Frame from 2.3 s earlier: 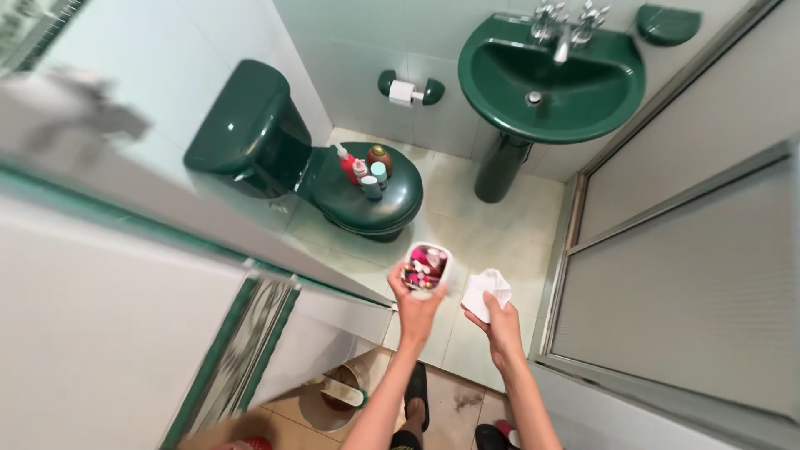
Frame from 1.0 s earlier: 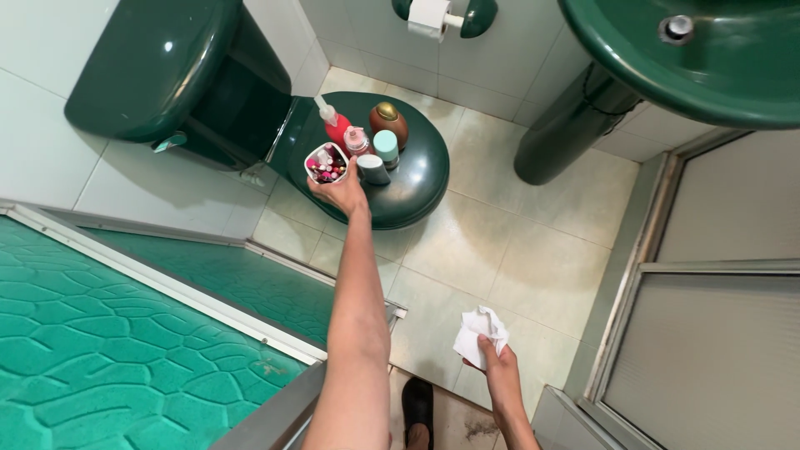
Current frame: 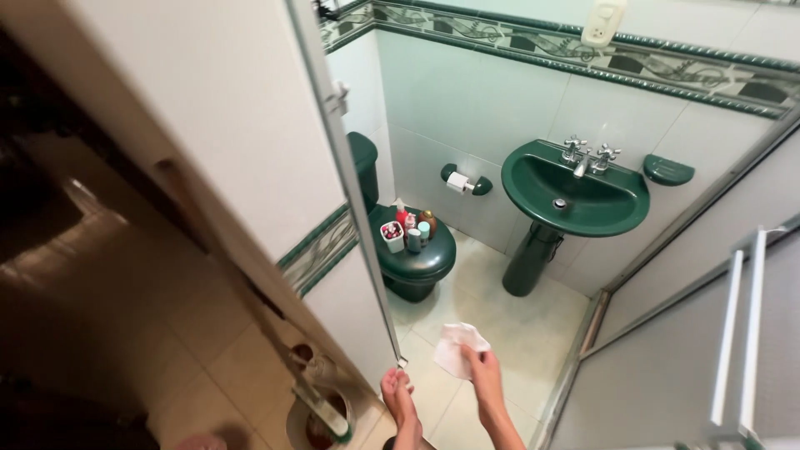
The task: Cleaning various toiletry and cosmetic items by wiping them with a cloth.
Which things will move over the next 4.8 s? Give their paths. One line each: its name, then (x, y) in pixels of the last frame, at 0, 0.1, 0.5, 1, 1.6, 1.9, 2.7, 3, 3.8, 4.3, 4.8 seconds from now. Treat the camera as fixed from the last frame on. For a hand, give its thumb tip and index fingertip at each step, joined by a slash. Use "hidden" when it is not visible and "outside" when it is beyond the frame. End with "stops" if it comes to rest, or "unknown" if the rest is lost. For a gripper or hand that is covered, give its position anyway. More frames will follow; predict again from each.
white wiping cloth: (459, 347) (437, 364) outside outside outside outside outside (476, 439) (550, 282) (557, 228) (553, 231)
coral oval sponge: hidden hidden outside outside outside outside outside (417, 424) (503, 196) (538, 142) (559, 138)
left hand: (403, 374)/(396, 369) (395, 387)/(387, 379) outside outside outside outside outside (407, 408)/(394, 391) (500, 201)/(496, 199) (537, 146)/(532, 143) (560, 141)/(554, 138)
right hand: (465, 348)/(464, 342) (441, 362)/(438, 358) outside outside outside outside outside (491, 443)/(483, 431) (556, 283)/(564, 281) (568, 235)/(575, 215) (562, 241)/(569, 217)

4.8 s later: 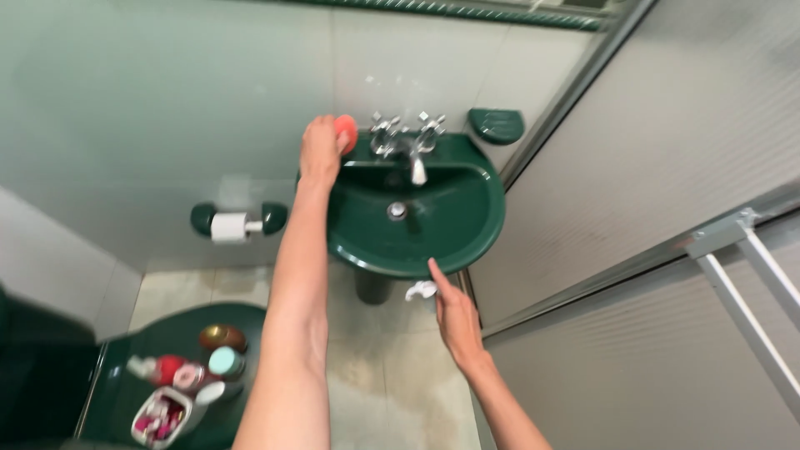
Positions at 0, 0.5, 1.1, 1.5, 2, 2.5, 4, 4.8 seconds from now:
white wiping cloth: (421, 291) (423, 291) (463, 325) outside outside hidden hidden hidden
left hand: (345, 135)/(334, 131) (339, 159)/(311, 132) (393, 372)/(349, 337) outside outside unknown
right hand: (442, 300)/(431, 260) (443, 301)/(434, 261) (476, 333)/(505, 283) outside/(499, 395) outside unknown

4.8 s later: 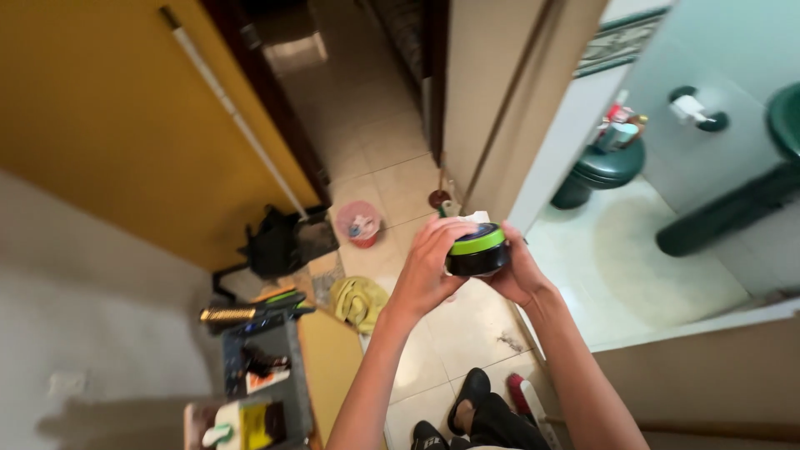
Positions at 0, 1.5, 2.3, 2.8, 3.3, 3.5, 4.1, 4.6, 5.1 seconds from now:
white wiping cloth: (476, 219) (740, 197) (704, 164) (684, 204) (630, 242) (615, 253) (611, 248) (613, 255) (642, 232)
black jar with green-rimmed lid: (476, 249) (707, 182) (683, 154) (669, 186) (632, 181) (617, 179) (617, 162) stops
left hand: (471, 273)/(477, 230) (699, 164)/(689, 176) (698, 148)/(682, 173) (658, 183)/(654, 202) (615, 185)/(611, 193) (604, 183)/(597, 193) (602, 170)/(595, 179) (600, 183)/(585, 190) (584, 232)/(581, 236)
right hand: (508, 219)/(467, 232) (734, 185)/(737, 186) (672, 167)/(695, 153) (681, 191)/(665, 198) (636, 237)/(630, 241) (623, 249)/(614, 252) (618, 243)/(610, 246) (620, 251)/(614, 254) (660, 228)/(643, 227)

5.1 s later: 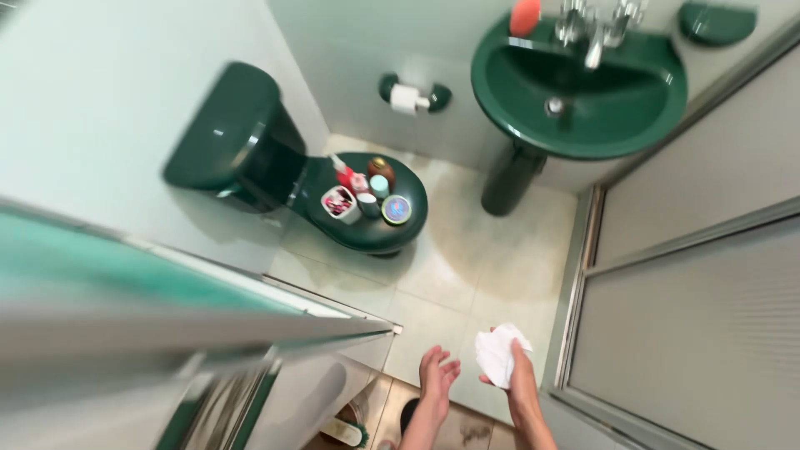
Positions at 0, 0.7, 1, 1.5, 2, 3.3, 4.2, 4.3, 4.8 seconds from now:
white wiping cloth: (500, 354) outside outside outside outside outside outside outside (520, 341)
flat yellow package: hidden outside outside outside outside outside (496, 358) (486, 342) (488, 348)
left hand: (442, 354)/(441, 348) outside outside unknown
right hand: (514, 341)/(493, 333) outside outside outside unknown

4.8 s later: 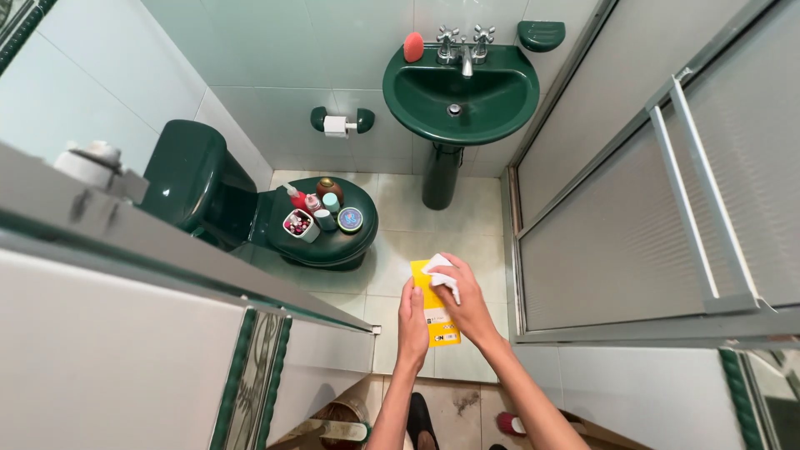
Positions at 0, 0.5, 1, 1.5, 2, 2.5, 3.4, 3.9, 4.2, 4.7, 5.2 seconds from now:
white wiping cloth: (441, 274) (438, 281) (466, 312) (452, 236) (440, 123) (423, 107) (459, 181) (509, 326) outside outside outside
flat yellow package: (435, 304) (432, 312) (385, 276) (425, 212) (416, 104) (416, 87) (442, 105) stops
left hand: (417, 289)/(423, 277) (415, 292)/(420, 277) (376, 271)/(363, 259) (412, 210)/(411, 206) (401, 267)/(408, 265) (398, 277)/(405, 275) (405, 246)/(403, 233) (465, 350)/(441, 323) outside outside outside
right hand: (437, 284)/(429, 273) (424, 279)/(419, 279) (455, 301)/(451, 301) (438, 223)/(439, 231) (433, 105)/(434, 110) (415, 93)/(424, 96) (455, 167)/(479, 141) (504, 321)/(491, 278) outside outside outside

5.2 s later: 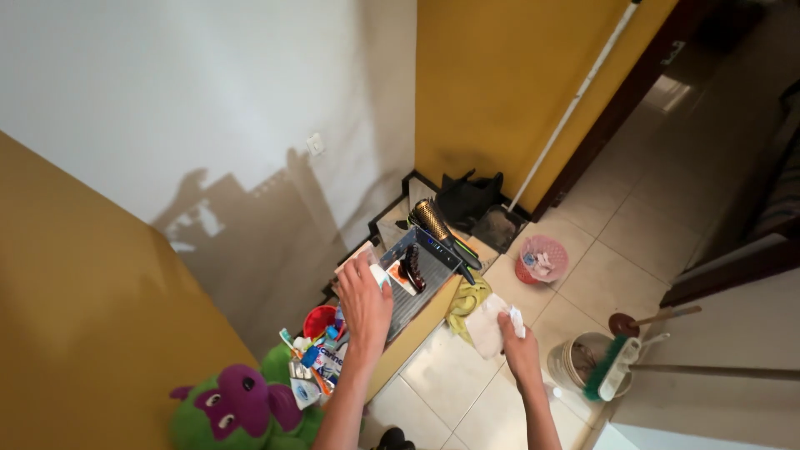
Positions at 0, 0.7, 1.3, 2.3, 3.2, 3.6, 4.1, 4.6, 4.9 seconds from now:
white wiping cloth: (492, 325) (469, 316) (509, 331) (669, 393) outside outside outside outside outside
white pump bottle with green collar: (378, 275) (390, 274) (484, 304) (642, 345) outside outside outside outside outside
left hand: (386, 283)/(363, 254) (388, 294)/(375, 283) (492, 332)/(487, 293) (645, 359)/(647, 333) outside outside outside outside outside
right hand: (503, 314)/(499, 335) (477, 310)/(473, 329) (505, 328)/(516, 305) (668, 389)/(674, 368) outside outside outside outside outside

